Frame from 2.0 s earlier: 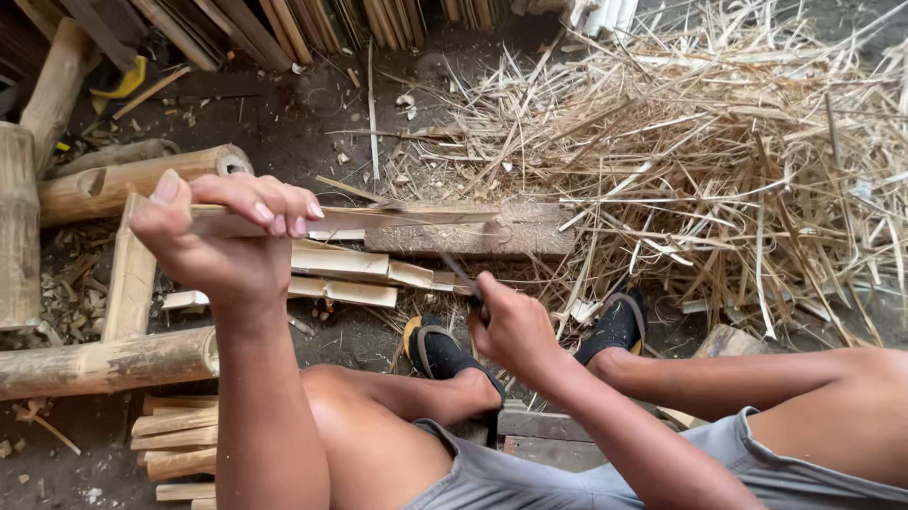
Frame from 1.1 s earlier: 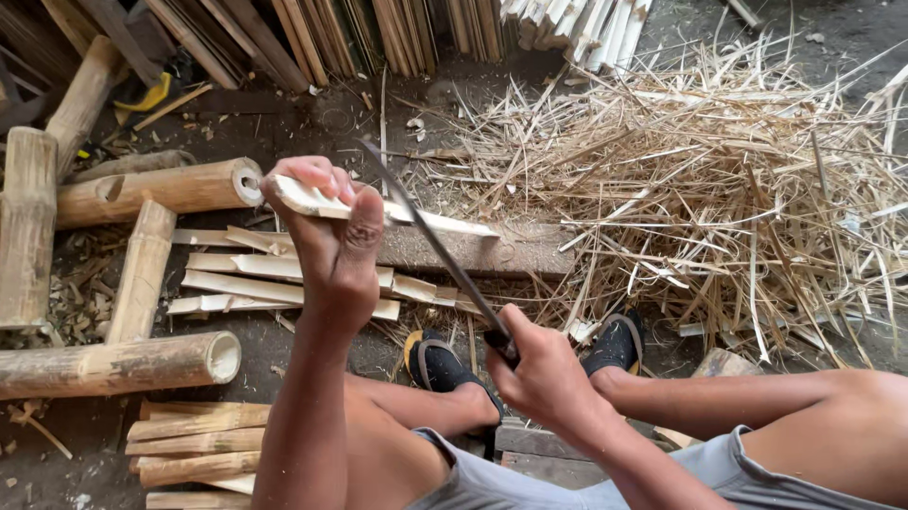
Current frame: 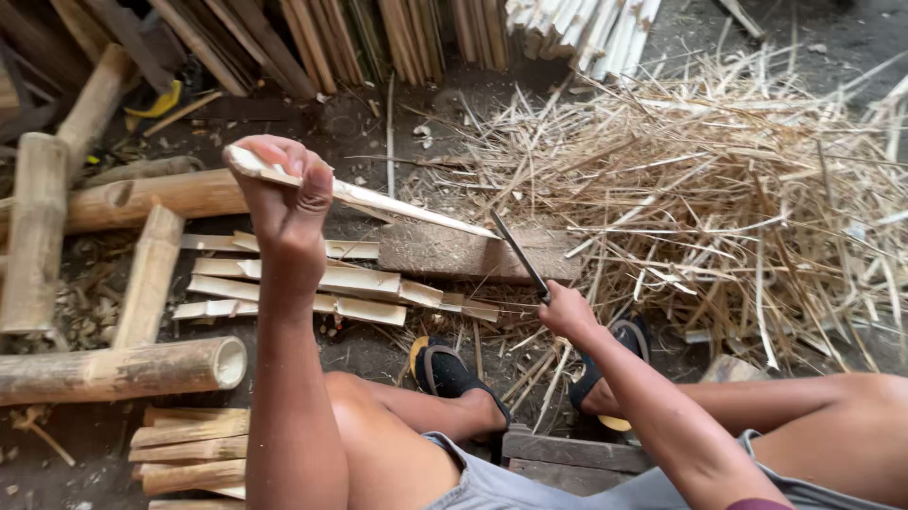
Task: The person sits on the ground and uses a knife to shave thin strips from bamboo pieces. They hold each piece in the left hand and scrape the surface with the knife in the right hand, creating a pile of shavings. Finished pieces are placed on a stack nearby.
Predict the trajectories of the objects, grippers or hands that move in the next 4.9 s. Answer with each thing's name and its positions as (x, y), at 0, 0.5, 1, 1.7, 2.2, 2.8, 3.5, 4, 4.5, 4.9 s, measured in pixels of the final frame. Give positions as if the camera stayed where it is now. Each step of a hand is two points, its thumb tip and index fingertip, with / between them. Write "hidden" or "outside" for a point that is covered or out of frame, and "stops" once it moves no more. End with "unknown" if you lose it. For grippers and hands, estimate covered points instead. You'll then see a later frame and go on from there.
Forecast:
long knife with a black handle: (521, 256) (472, 237) (471, 246) (516, 261) (516, 257) (470, 233) (502, 269) (524, 258) (571, 255) (557, 272)
flat split bamboo slat: (369, 200) (400, 214) (384, 203) (353, 194) (348, 180) (343, 182) (345, 187) (373, 180) (465, 310) (393, 180)
left hand: (317, 154)/(288, 161) (397, 198)/(350, 199) (362, 174)/(332, 181) (307, 153)/(288, 154) (296, 117)/(276, 108) (295, 114)/(271, 122) (285, 124)/(261, 134) (327, 129)/(299, 111) (485, 242)/(486, 234) (456, 184)/(462, 173)
right hand: (539, 301)/(545, 286) (520, 334)/(526, 319) (513, 322)/(515, 317) (536, 307)/(537, 289) (537, 308)/(539, 288) (492, 302)/(498, 294) (514, 312)/(523, 297) (540, 310)/(547, 291) (565, 314)/(571, 307) (564, 329)/(573, 316)

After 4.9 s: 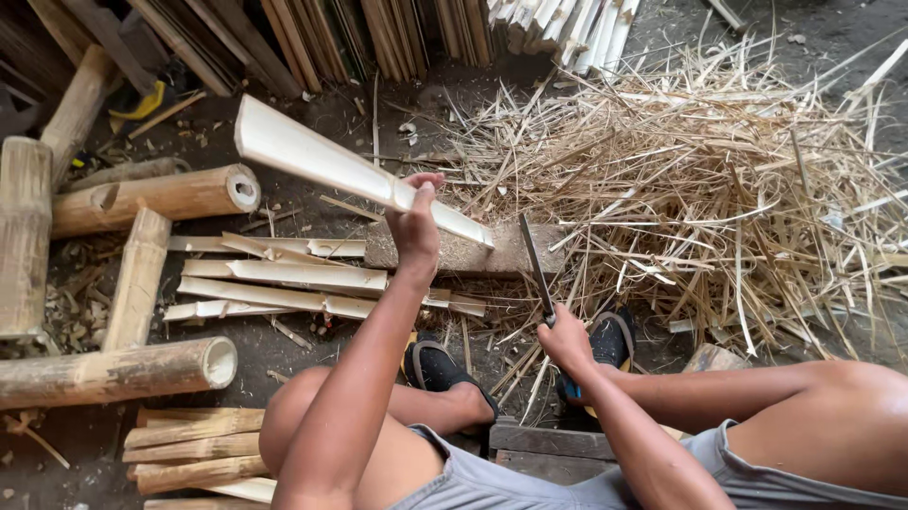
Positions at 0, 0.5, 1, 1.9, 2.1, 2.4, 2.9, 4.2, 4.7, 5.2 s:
long knife with a black handle: (536, 269) (406, 257) (480, 263) (495, 279) (495, 262) (449, 249) (387, 240) (453, 261) (489, 252) (489, 249)
flat split bamboo slat: (369, 181) (368, 238) (343, 231) (331, 217) (333, 214) (361, 226) (341, 232) (355, 226) (347, 217) (344, 219)
left hand: (432, 185)/(437, 174) (297, 220)/(288, 186) (259, 204)/(280, 195) (247, 182)/(275, 189) (258, 181)/(282, 181) (278, 199)/(309, 219) (245, 210)/(274, 232) (288, 182)/(328, 212) (275, 158)/(302, 208) (267, 159)/(289, 205)
right hand: (544, 326)/(552, 312) (463, 328)/(477, 312) (498, 309)/(500, 297) (507, 317)/(508, 298) (514, 314)/(524, 300) (481, 326)/(484, 309) (454, 321)/(464, 308) (481, 329)/(489, 321) (514, 316)/(521, 305) (515, 309)/(518, 299)

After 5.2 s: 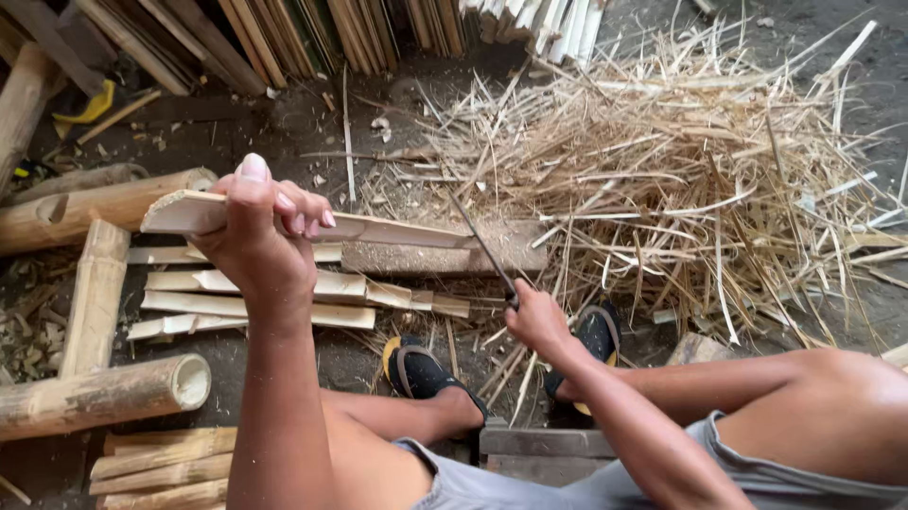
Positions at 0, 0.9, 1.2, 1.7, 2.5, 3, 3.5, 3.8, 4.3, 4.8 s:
long knife with a black handle: (484, 248) (411, 225) (473, 252) (488, 259) (438, 213) (488, 240) (481, 244) (441, 226) (269, 337) (226, 413)
flat split bamboo slat: (338, 227) (368, 197) (343, 199) (345, 190) (339, 166) (315, 163) (341, 157) (325, 157) (159, 346) (206, 491)
left hand: (252, 164)/(277, 213) (349, 178)/(323, 184) (305, 157)/(287, 172) (316, 141)/(294, 149) (281, 111)/(234, 96) (257, 104)/(190, 89) (376, 153)/(344, 157) (340, 164)/(350, 162) (255, 380)/(264, 383) (248, 464)/(208, 507)
right hand: (512, 309)/(515, 299) (475, 334)/(484, 322) (503, 307)/(507, 288) (521, 312)/(520, 292) (484, 296)/(493, 292) (509, 298)/(519, 282) (503, 300)/(509, 288) (468, 296)/(471, 283) (337, 371)/(344, 355) (298, 419)/(293, 402)

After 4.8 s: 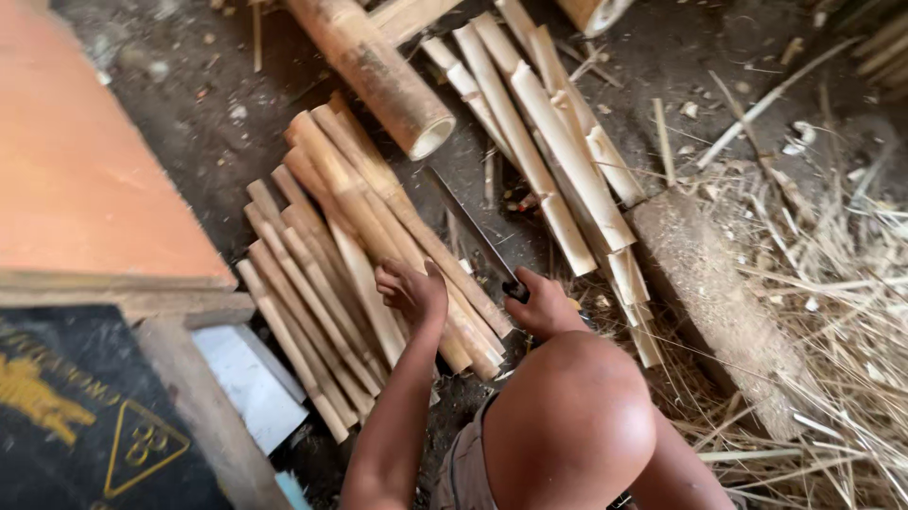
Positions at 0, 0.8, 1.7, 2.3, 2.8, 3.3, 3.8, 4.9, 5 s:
long knife with a black handle: (475, 231) (653, 201) (832, 427) (808, 434) outside (895, 442) (849, 453) (785, 441) (811, 424)
curved split bamboo slat: (525, 153) (523, 120) (889, 309) (889, 360) (860, 383) (859, 373) (799, 326) (892, 370) (881, 391)
left hand: (425, 264)/(382, 259) (570, 215)/(570, 219) outside outside outside outside outside outside outside
right hand: (508, 299)/(514, 282) (617, 280)/(626, 288) (767, 508)/(781, 507) (742, 503)/(762, 508) outside outside (789, 482)/(817, 490) (740, 500)/(748, 497) outside/(758, 502)

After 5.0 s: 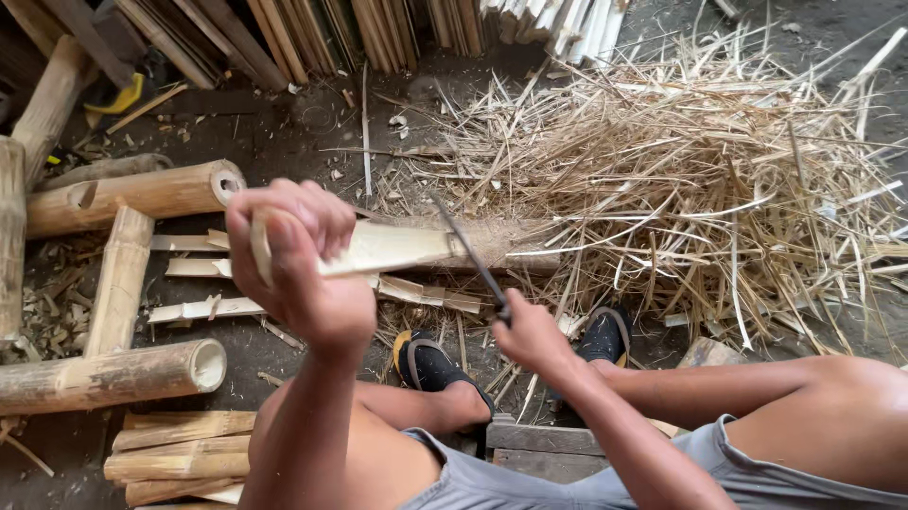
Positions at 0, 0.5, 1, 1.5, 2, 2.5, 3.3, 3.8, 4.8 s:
long knife with a black handle: (471, 255) (391, 237) (445, 247) (447, 227) (459, 240) (493, 252) (432, 239) (407, 235) (392, 232)
curved split bamboo slat: (369, 248) (387, 273) (362, 250) (346, 239) (331, 240) (338, 226) (375, 246) (331, 238) (336, 234)
left hand: (283, 218)/(302, 230) (322, 251)/(321, 247) (291, 218)/(289, 232) (259, 211)/(262, 220) (228, 192)/(247, 210) (215, 172)/(275, 185) (294, 200)/(327, 245) (205, 183)/(242, 226) (248, 183)/(287, 219)
right hand: (506, 330)/(510, 318) (454, 332)/(465, 318) (463, 305)/(472, 293) (467, 291)/(476, 275) (478, 295)/(487, 279) (513, 305)/(520, 300) (479, 344)/(485, 327) (474, 321)/(478, 311) (460, 331)/(470, 315)

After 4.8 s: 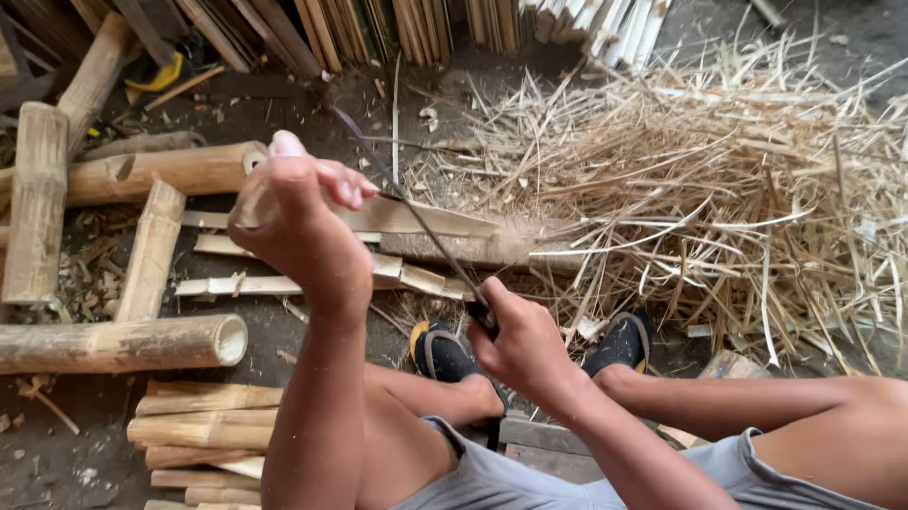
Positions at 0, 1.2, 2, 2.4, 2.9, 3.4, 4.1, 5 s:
long knife with a black handle: (421, 224) (514, 254) (505, 264) (532, 277) (487, 243) (513, 270) (508, 253) (500, 255)
curved split bamboo slat: (376, 215) (345, 211) (345, 205) (399, 199) (416, 206) (393, 201) (377, 179) (406, 198)
left hand: (300, 161)/(333, 198) (200, 145)/(237, 179) (222, 128)/(255, 171) (343, 152)/(334, 149) (389, 192)/(365, 179) (376, 174)/(321, 166) (333, 147)/(296, 148) (398, 161)/(350, 165)
right hand: (481, 325)/(492, 310) (523, 300)/(528, 287) (524, 313)/(527, 301) (545, 330)/(551, 320) (518, 326)/(523, 310) (544, 323)/(545, 309) (527, 310)/(536, 289) (532, 332)/(533, 313)

